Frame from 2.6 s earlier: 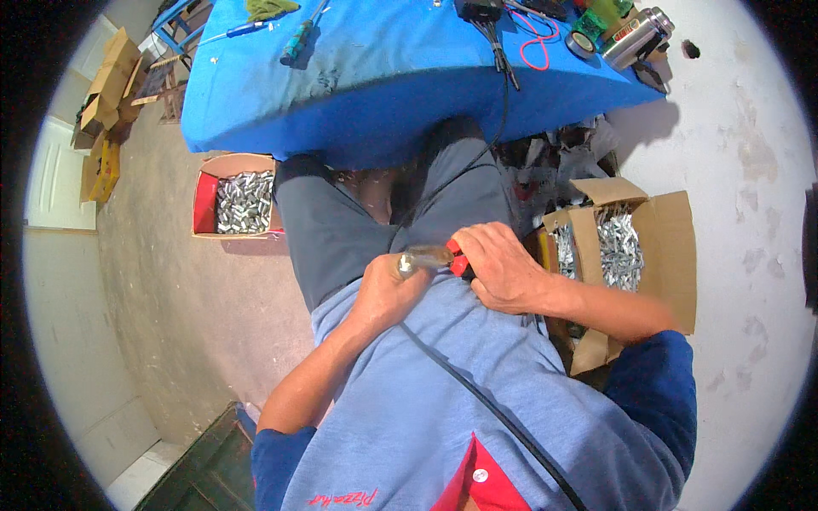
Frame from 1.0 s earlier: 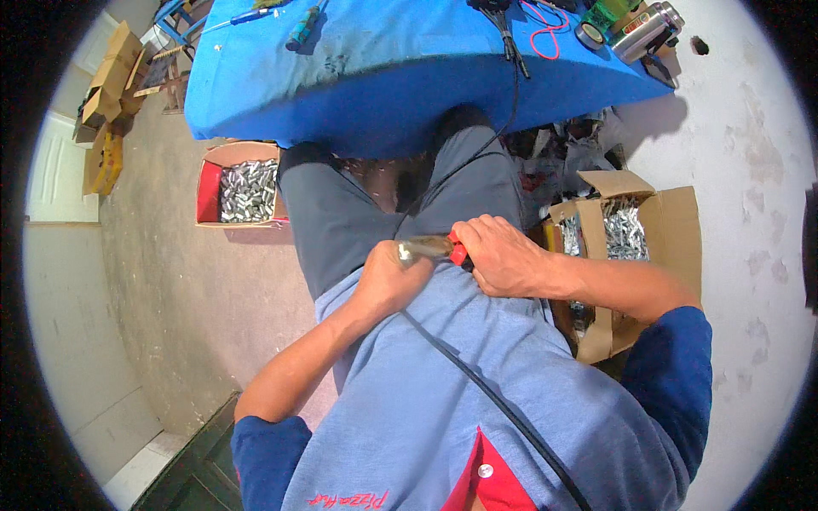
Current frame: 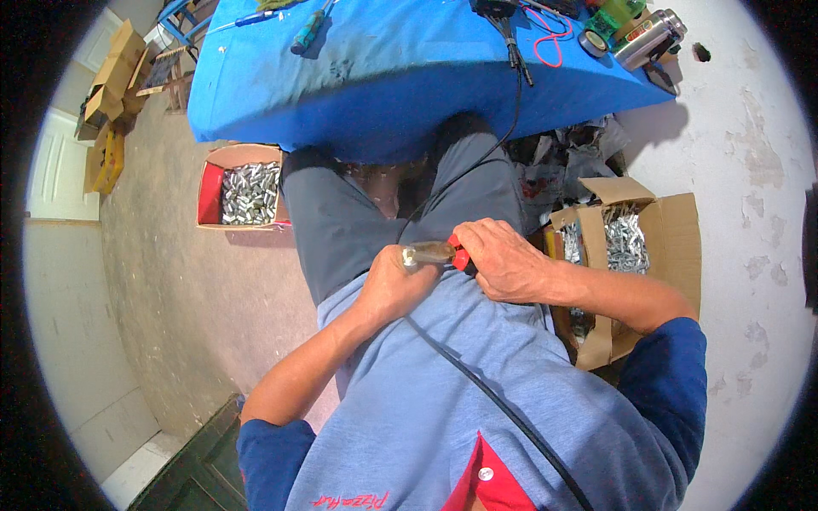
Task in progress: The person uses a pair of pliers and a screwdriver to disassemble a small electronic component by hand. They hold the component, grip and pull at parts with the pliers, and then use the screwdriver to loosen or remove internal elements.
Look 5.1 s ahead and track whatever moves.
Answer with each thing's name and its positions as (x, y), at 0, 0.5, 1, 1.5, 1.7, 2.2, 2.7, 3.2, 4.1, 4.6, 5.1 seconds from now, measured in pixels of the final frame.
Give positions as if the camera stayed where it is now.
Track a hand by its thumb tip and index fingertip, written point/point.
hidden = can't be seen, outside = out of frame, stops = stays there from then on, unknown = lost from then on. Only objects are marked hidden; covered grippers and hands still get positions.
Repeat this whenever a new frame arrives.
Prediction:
red and black handled pliers: (458, 252) (457, 251) (456, 252) (455, 250) (454, 252) (457, 253) (456, 256) (459, 253) (437, 233) (453, 249) (471, 245)
left hand: (432, 267)/(439, 262) (431, 269)/(438, 266) (427, 269)/(432, 269) (433, 273)/(432, 275) (430, 270)/(430, 274) (440, 273)/(437, 276) (439, 272)/(437, 277) (441, 267)/(436, 280) (445, 266)/(439, 267) (434, 245)/(422, 275) (426, 244)/(417, 268)
right hand: (480, 261)/(463, 242) (485, 258)/(460, 234) (477, 258)/(463, 243) (473, 254)/(460, 239) (474, 256)/(459, 242) (481, 258)/(455, 239) (485, 262)/(453, 241) (479, 260)/(459, 241) (431, 262)/(424, 227) (459, 269)/(455, 245) (492, 270)/(472, 235)

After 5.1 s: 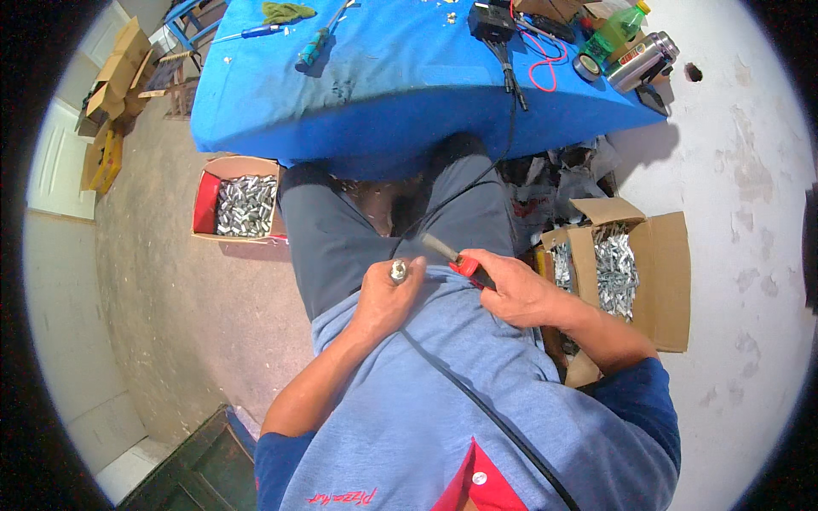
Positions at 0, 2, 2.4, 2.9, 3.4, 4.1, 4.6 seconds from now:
left hand: (420, 263)/(411, 286) (425, 277)/(426, 273) (424, 281)/(424, 278) (426, 279)/(433, 273) stops
right hand: (483, 289)/(465, 256) (483, 291)/(465, 260) (473, 283)/(460, 265) (473, 280)/(457, 260) (470, 279)/(464, 263) (475, 278)/(459, 254) (473, 289)/(458, 268)

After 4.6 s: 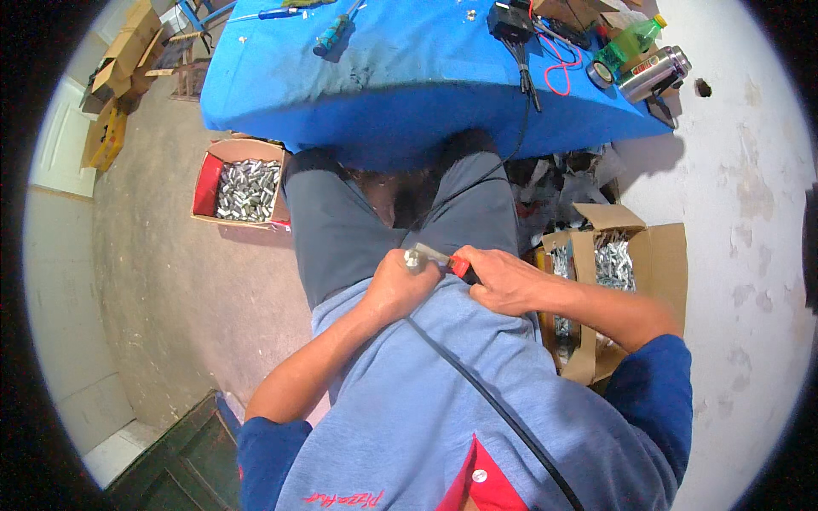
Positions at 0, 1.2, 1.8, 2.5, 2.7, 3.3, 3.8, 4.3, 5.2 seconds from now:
red and black handled pliers: (458, 264) (460, 264) (450, 262) (448, 256) (447, 256) (447, 262) (452, 255) (463, 54) (430, 31)
small silver cylindrical component: (413, 261) (413, 263) (402, 261) (400, 256) (400, 256) (401, 259) (405, 259) (389, 238) (419, 241)
left hand: (433, 267)/(433, 269) (434, 272)/(441, 271) (438, 266)/(436, 274) (441, 261)/(436, 269) (439, 262)/(431, 273) (440, 269)/(439, 275) (442, 266)/(437, 273) (428, 237)/(412, 262) (442, 248)/(437, 244)
right hand: (478, 284)/(464, 262) (479, 274)/(465, 254) (468, 277)/(450, 258) (470, 269)/(448, 249) (467, 265)/(446, 248) (462, 270)/(445, 253) (472, 269)/(452, 244) (459, 71)/(474, 65) (422, 240)/(417, 232)

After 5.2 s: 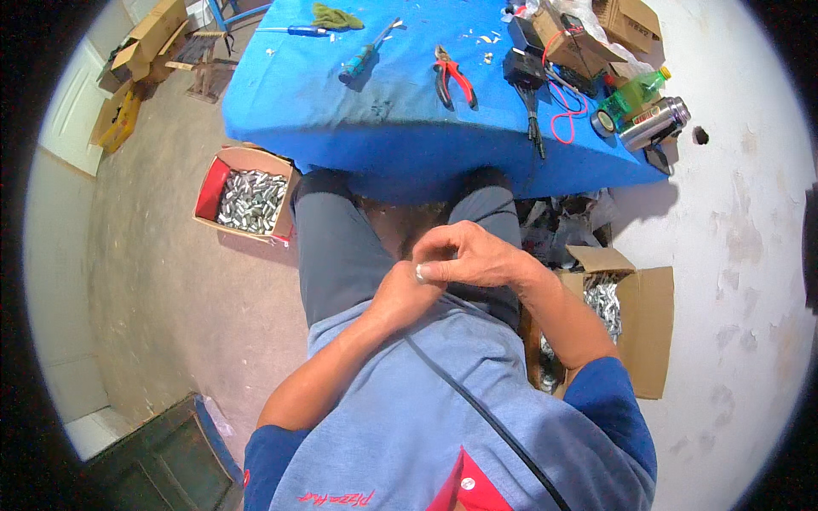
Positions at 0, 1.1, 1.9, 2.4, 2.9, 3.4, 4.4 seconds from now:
small silver cylindrical component: (421, 273) (440, 292) (435, 291) stops
left hand: (441, 281)/(435, 277) (456, 304)/(445, 310) (462, 305)/(454, 315) (463, 304)/(445, 318) (457, 290)/(440, 307) stops
right hand: (425, 273)/(420, 265) (444, 281)/(444, 287) (439, 277)/(442, 291) (445, 272)/(445, 280) (435, 263)/(430, 277) stops

